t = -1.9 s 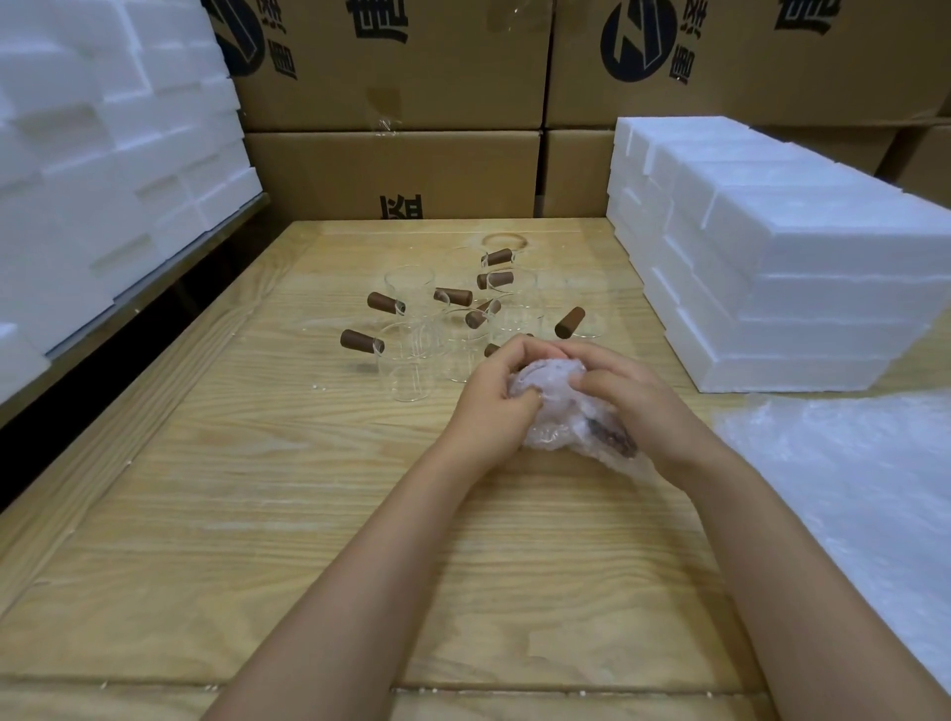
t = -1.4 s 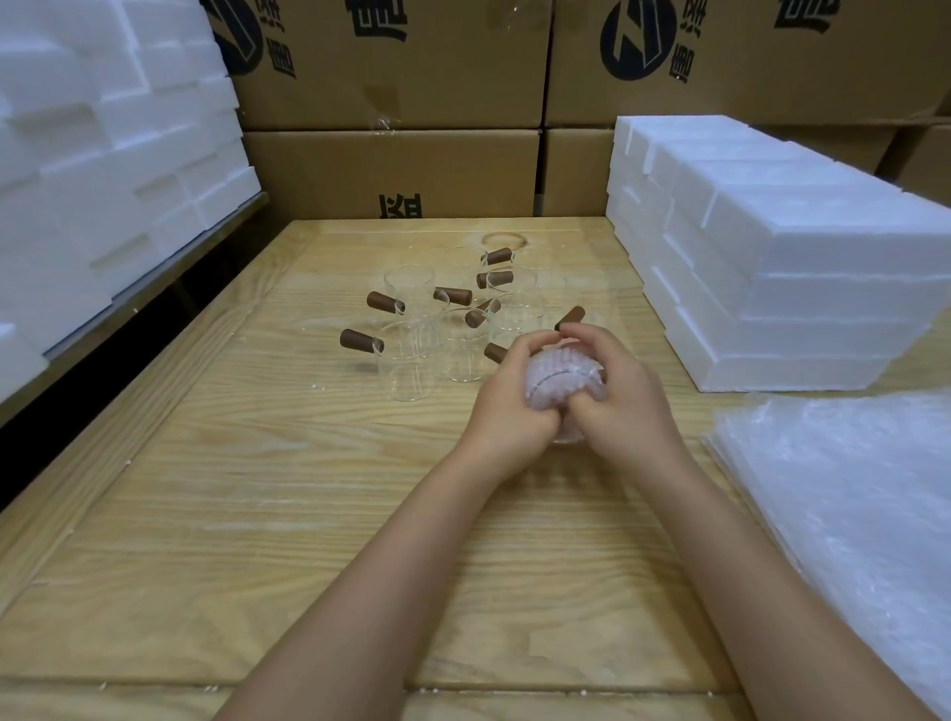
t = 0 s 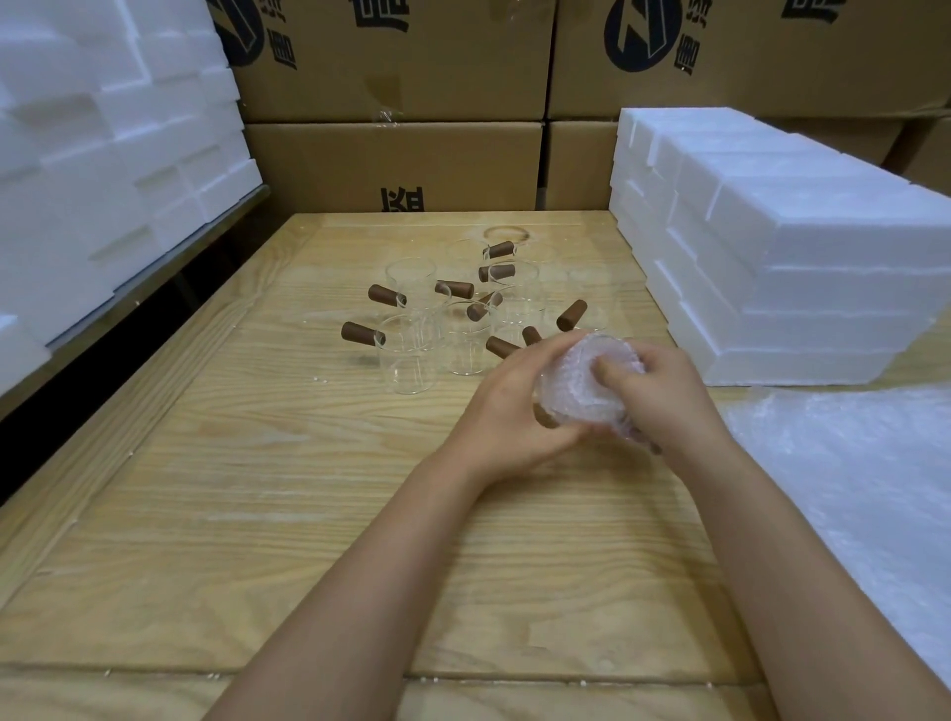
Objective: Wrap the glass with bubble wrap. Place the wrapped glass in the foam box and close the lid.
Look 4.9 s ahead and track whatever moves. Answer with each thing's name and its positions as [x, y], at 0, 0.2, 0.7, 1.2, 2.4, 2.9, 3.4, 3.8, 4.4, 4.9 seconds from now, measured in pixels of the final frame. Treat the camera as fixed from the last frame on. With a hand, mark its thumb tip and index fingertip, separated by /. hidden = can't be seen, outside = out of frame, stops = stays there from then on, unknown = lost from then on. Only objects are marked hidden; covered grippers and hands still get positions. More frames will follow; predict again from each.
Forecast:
bubble-wrapped glass cup: [585, 382] [560, 369] [546, 380] [543, 357] stops
white foam box base: [840, 290] [840, 290] [840, 290] [840, 290] [840, 290] [742, 347] [623, 415] [509, 481] [511, 434] [511, 434]
white foam box lid: [844, 221] [844, 221] [844, 221] [844, 221] [844, 221] [719, 286] [601, 347] [511, 393] [532, 460] [532, 543]
left hand: [602, 425]/[588, 330] [581, 395]/[549, 340] [569, 426]/[536, 360] [538, 402]/[523, 333] unknown
right hand: [594, 353]/[583, 357] [578, 349]/[579, 323] [555, 389]/[553, 353] [554, 356]/[563, 329] unknown

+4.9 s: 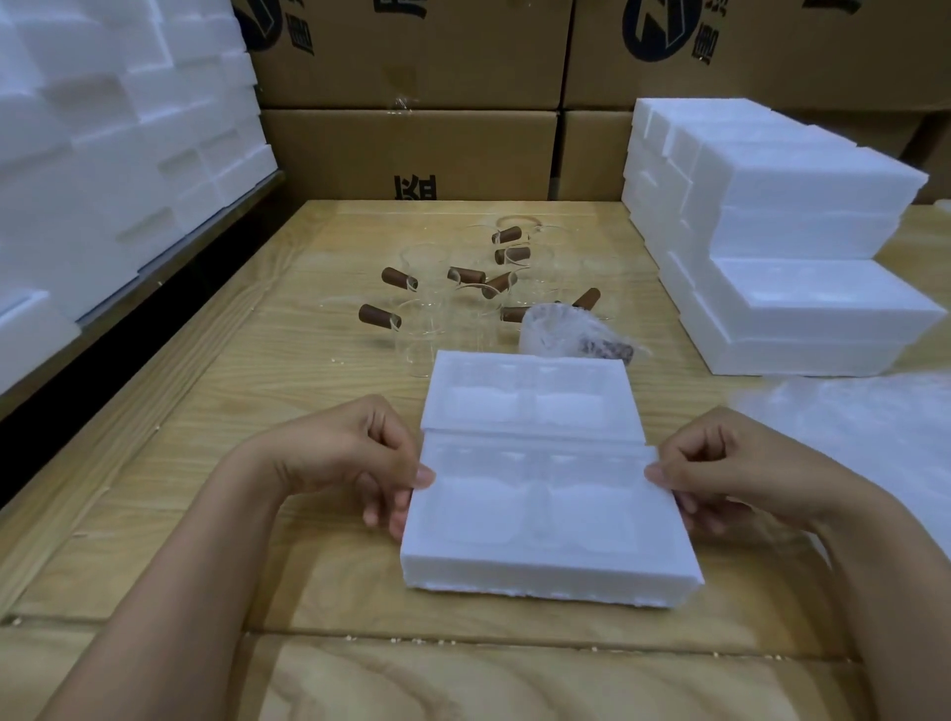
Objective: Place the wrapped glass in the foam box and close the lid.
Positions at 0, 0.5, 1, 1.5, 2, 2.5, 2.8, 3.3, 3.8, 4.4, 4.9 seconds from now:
bubble-wrapped glass cup: [562, 333] [562, 333] [573, 318] [567, 276] [553, 306] [541, 297] [531, 309] [503, 354] [495, 387] [502, 383] [501, 380]
white foam box lid: [547, 517] [562, 541] stops
left hand: [432, 481]/[403, 504] [485, 295]/[499, 309] [536, 304]/[548, 301] [552, 355]/[540, 219] [560, 351]/[529, 341] [514, 339]/[508, 244] [498, 366]/[512, 274] [476, 393]/[510, 305] [463, 425]/[493, 360] [494, 402]/[500, 336] [489, 392]/[487, 314]
right hand: [643, 476]/[699, 510] [608, 333]/[620, 318] [602, 325]/[607, 325] [623, 268]/[616, 284] [605, 291]/[604, 317] [594, 291]/[584, 291] [580, 328]/[580, 311] [548, 361]/[549, 347] [534, 384]/[539, 375] [564, 380]/[558, 368] [567, 359]/[581, 349]

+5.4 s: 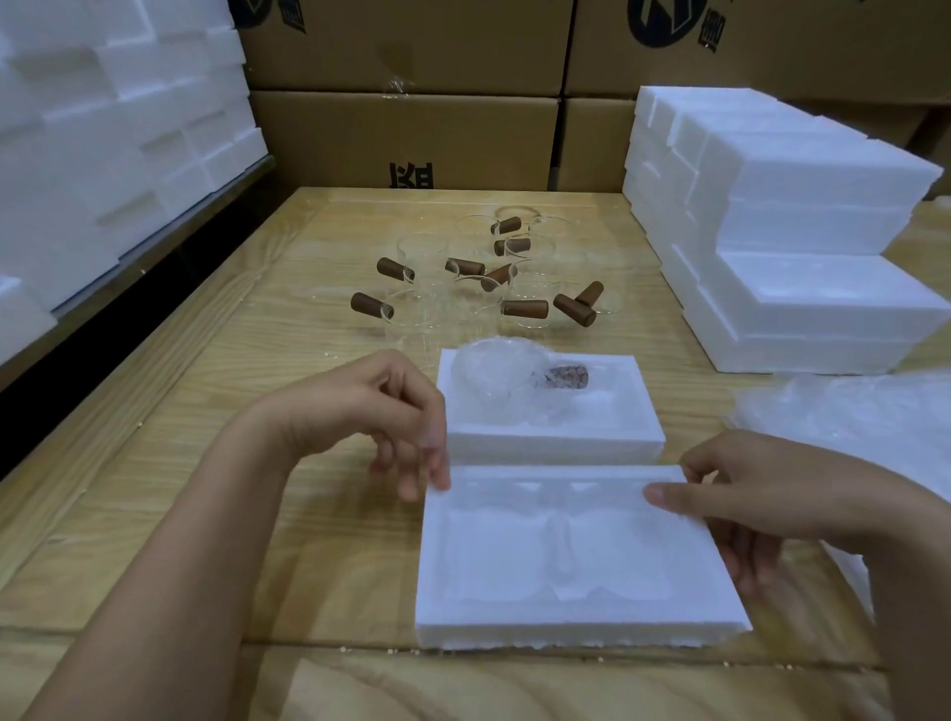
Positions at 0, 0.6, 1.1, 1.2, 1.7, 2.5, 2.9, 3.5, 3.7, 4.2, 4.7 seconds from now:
white foam box base: [550, 413] [550, 413] [550, 413] [550, 413] [550, 413] [550, 413] [558, 446] [569, 418] [572, 397] [577, 396] [577, 386]
white foam box lid: [574, 553] [577, 359] [546, 252] [564, 278] [571, 337] [554, 367] [555, 367] [564, 339] [572, 331] [578, 330] [583, 300]
left hand: [435, 441]/[423, 460] [429, 261]/[397, 237] [405, 213]/[403, 234] [440, 255]/[416, 265] [467, 334]/[444, 301] [475, 393]/[467, 329] [485, 462]/[461, 294] [490, 432]/[472, 305] [487, 390]/[475, 282] [487, 349]/[481, 278] [461, 279]/[472, 241]
right hand: [636, 496]/[696, 526] [676, 340]/[696, 360] [657, 296]/[672, 278] [698, 277]/[693, 283] [669, 303]/[663, 268] [632, 348]/[617, 325] [648, 347]/[625, 326] [679, 301]/[634, 293] [679, 288]/[629, 307] [692, 290]/[642, 303] [717, 283]/[677, 236]

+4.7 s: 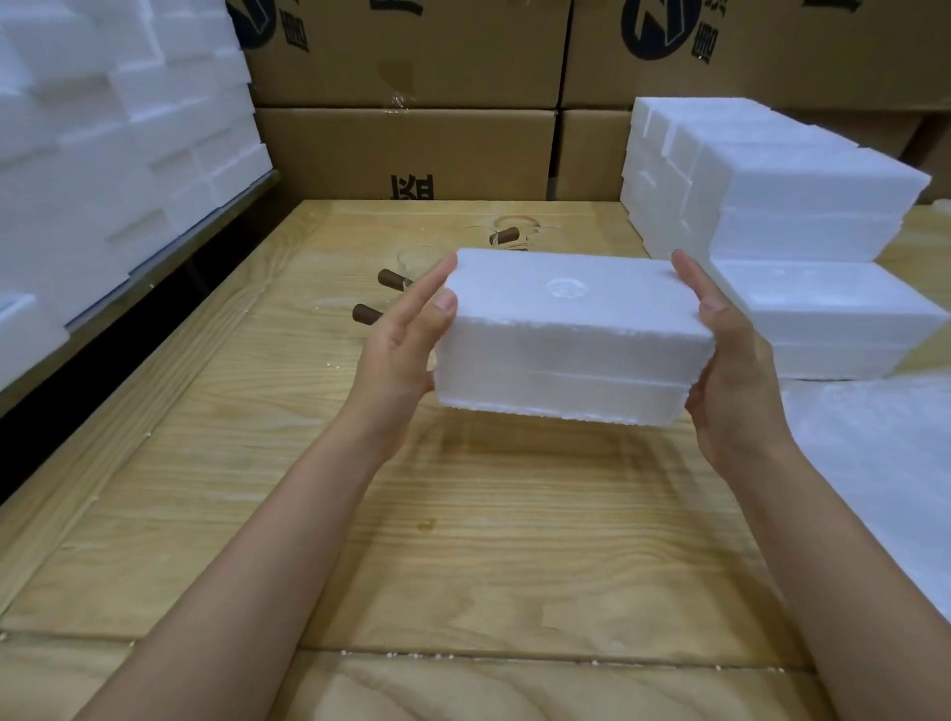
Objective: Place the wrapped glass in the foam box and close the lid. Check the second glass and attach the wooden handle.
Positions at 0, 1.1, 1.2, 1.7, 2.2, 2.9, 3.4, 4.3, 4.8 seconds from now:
white foam box base: [565, 397] [349, 227] [353, 241] stops
white foam box lid: [574, 312] [347, 186] [351, 199] stops
glass cup with wooden handle: [530, 298] [530, 298] [530, 298] [530, 298] [530, 301] [531, 305] [535, 296] [526, 363] [536, 368]
left hand: [456, 294]/[467, 255] [289, 173]/[302, 172] [297, 184]/[308, 181] [278, 157]/[271, 158] [499, 244]/[513, 244] [523, 368]/[534, 373] [523, 364]/[534, 368] [560, 390]/[527, 332] [572, 407]/[540, 329]
right hand: [702, 295]/[665, 248] [402, 183]/[392, 195] [405, 198]/[397, 208] [408, 142]/[428, 145] [527, 231]/[513, 243] [563, 308]/[594, 305] [571, 299]/[593, 303] [593, 366]/[611, 362] [601, 350]/[603, 353]

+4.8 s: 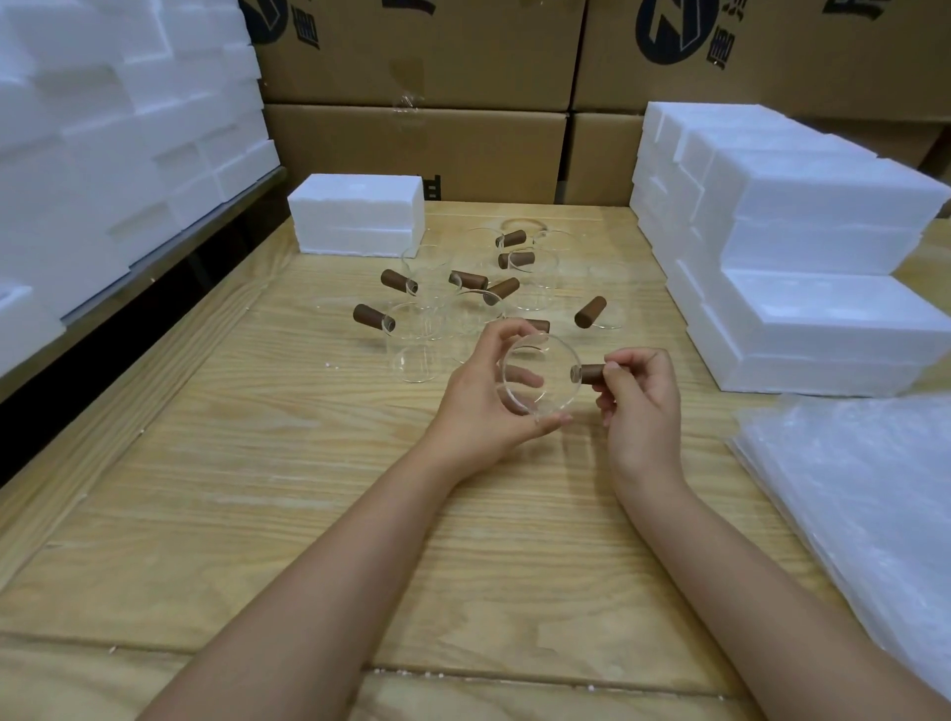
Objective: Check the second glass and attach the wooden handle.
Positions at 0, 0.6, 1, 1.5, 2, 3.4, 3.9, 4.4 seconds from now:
glass cup with wooden handle: [539, 375] [546, 389] [533, 373] [537, 376] [550, 390] [547, 366] [567, 383] [567, 385]
left hand: [575, 417]/[544, 335] [565, 412]/[558, 336] [567, 413]/[544, 328] [579, 419]/[551, 334] [568, 421]/[566, 337] [574, 399]/[545, 302] [572, 410]/[562, 324] [564, 418]/[565, 332]
right hand: [606, 359]/[609, 362] [510, 366]/[575, 361] [509, 414]/[564, 360] [566, 351]/[576, 374] [513, 375]/[573, 364] [615, 333]/[593, 359] [591, 332]/[583, 365] [521, 375]/[582, 353]

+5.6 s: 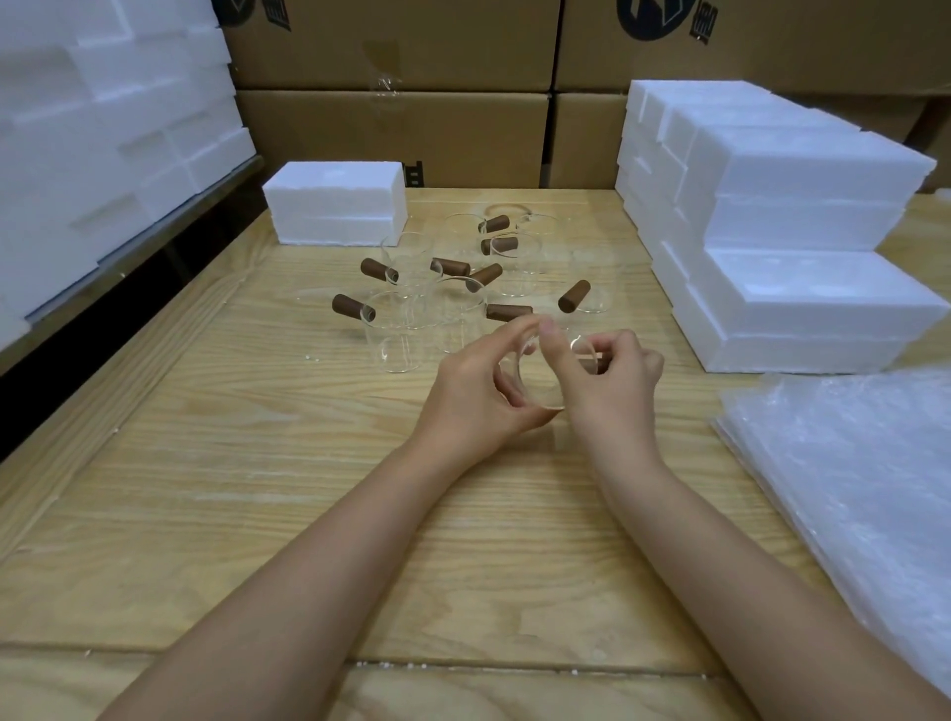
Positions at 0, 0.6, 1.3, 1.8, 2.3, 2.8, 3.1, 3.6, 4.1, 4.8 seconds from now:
glass cup with wooden handle: [556, 369] [538, 346] [548, 355] [541, 357] [547, 338] [527, 317] [530, 310] [536, 306] stops
left hand: [549, 407]/[555, 313] [557, 394]/[543, 300] [545, 399]/[542, 311] [570, 390]/[540, 298] [524, 309]/[545, 330] [499, 333]/[523, 313] [519, 322]/[512, 291] [543, 335]/[521, 304] [548, 339]/[524, 291] [540, 336]/[523, 291]
right hand: [534, 320]/[566, 341] [522, 339]/[556, 342] [504, 350]/[568, 334] [602, 309]/[590, 342] [611, 300]/[617, 307] [518, 351]/[574, 333] [534, 340]/[557, 327] [565, 321]/[552, 327] [540, 336]/[576, 323] [562, 309]/[580, 311]

